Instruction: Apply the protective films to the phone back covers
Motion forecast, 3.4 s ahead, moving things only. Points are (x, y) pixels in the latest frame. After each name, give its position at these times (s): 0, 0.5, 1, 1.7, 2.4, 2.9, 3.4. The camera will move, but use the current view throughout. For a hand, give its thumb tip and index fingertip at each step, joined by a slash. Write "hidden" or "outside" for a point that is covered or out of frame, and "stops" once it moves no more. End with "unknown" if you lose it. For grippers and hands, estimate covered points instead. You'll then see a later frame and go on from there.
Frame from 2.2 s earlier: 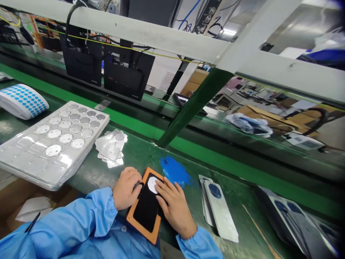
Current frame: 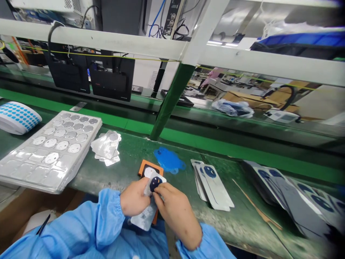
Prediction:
silver phone back cover: (148, 202) (150, 203) (149, 202) (169, 196) (151, 187) stops
round blue protective film: (156, 183) (157, 184) (186, 159) hidden hidden hidden hidden
left hand: (148, 197)/(156, 188) (151, 197)/(159, 186) (147, 197)/(154, 183) (165, 199)/(168, 187) (130, 181)/(136, 177) (131, 181)/(135, 178) (139, 176)/(146, 173)
right hand: (158, 191)/(154, 194) (157, 196)/(155, 201) (191, 162)/(188, 162) (163, 207)/(161, 188) (162, 194)/(148, 181) (162, 199)/(147, 183) (159, 194)/(145, 184)

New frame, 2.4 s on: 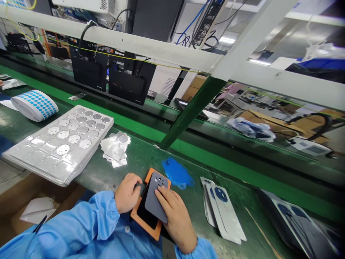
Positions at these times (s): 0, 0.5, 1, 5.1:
left hand: (136, 187)/(142, 185) (137, 187)/(142, 185) (147, 184)/(154, 182) unknown

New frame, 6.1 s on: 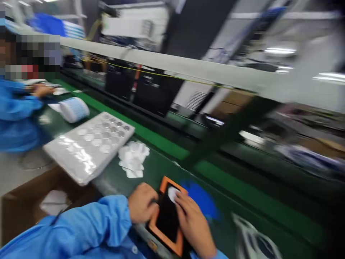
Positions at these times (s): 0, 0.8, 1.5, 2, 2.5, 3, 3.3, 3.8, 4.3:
round blue protective film: hidden (286, 257) outside (251, 252) (202, 239) (204, 246) (206, 247) (204, 241) (232, 224)
right hand: (176, 204)/(172, 198) (181, 205)/(174, 198) outside unknown

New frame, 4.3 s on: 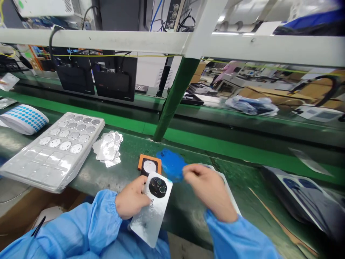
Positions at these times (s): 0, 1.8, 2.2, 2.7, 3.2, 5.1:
silver phone back cover: (151, 209) (197, 200) (153, 178) (150, 179) (148, 176) hidden
left hand: (151, 202)/(156, 186) (152, 190)/(147, 178) (132, 179)/(135, 174) (132, 177)/(135, 173) (139, 167)/(143, 163) unknown
right hand: (186, 172)/(181, 173) (181, 204)/(179, 183) (161, 183)/(152, 171) (162, 185)/(148, 174) (160, 185)/(147, 175) (147, 171)/(148, 166)

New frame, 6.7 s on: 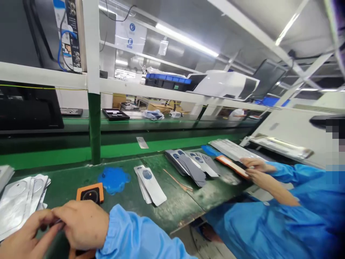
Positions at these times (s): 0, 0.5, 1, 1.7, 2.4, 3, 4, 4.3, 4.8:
silver phone back cover: (152, 186) (152, 186) (152, 186) (152, 186) (152, 186) (150, 184) (137, 182) (95, 229) (93, 237)
round blue protective film: (147, 174) (147, 174) (147, 174) (147, 174) (147, 174) (148, 174) (137, 165) (98, 202) (100, 209)
right hand: (63, 227)/(53, 215) (90, 208)/(90, 203) (90, 204)/(89, 202) (92, 200)/(88, 197) (93, 205)/(87, 204) (138, 178)/(141, 171) (137, 176)/(137, 171) (96, 219)/(100, 202) (95, 218)/(92, 220)

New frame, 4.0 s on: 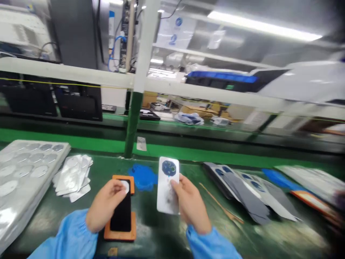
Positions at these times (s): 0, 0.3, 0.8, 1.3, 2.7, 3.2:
silver phone back cover: (168, 186) (126, 215) (123, 221) (124, 224) (137, 226) (128, 197)
round blue protective film: (169, 168) (129, 192) (129, 199) (131, 201) hidden hidden
left hand: (124, 191)/(125, 187) (126, 206)/(128, 195) (121, 214)/(126, 202) (123, 215)/(128, 205) (126, 214)/(130, 200) (102, 200)/(105, 191)
right hand: (171, 179)/(170, 174) (130, 207)/(134, 193) (129, 205)/(126, 206) (129, 207)/(128, 209) (127, 242)/(131, 205) (130, 196)/(122, 190)

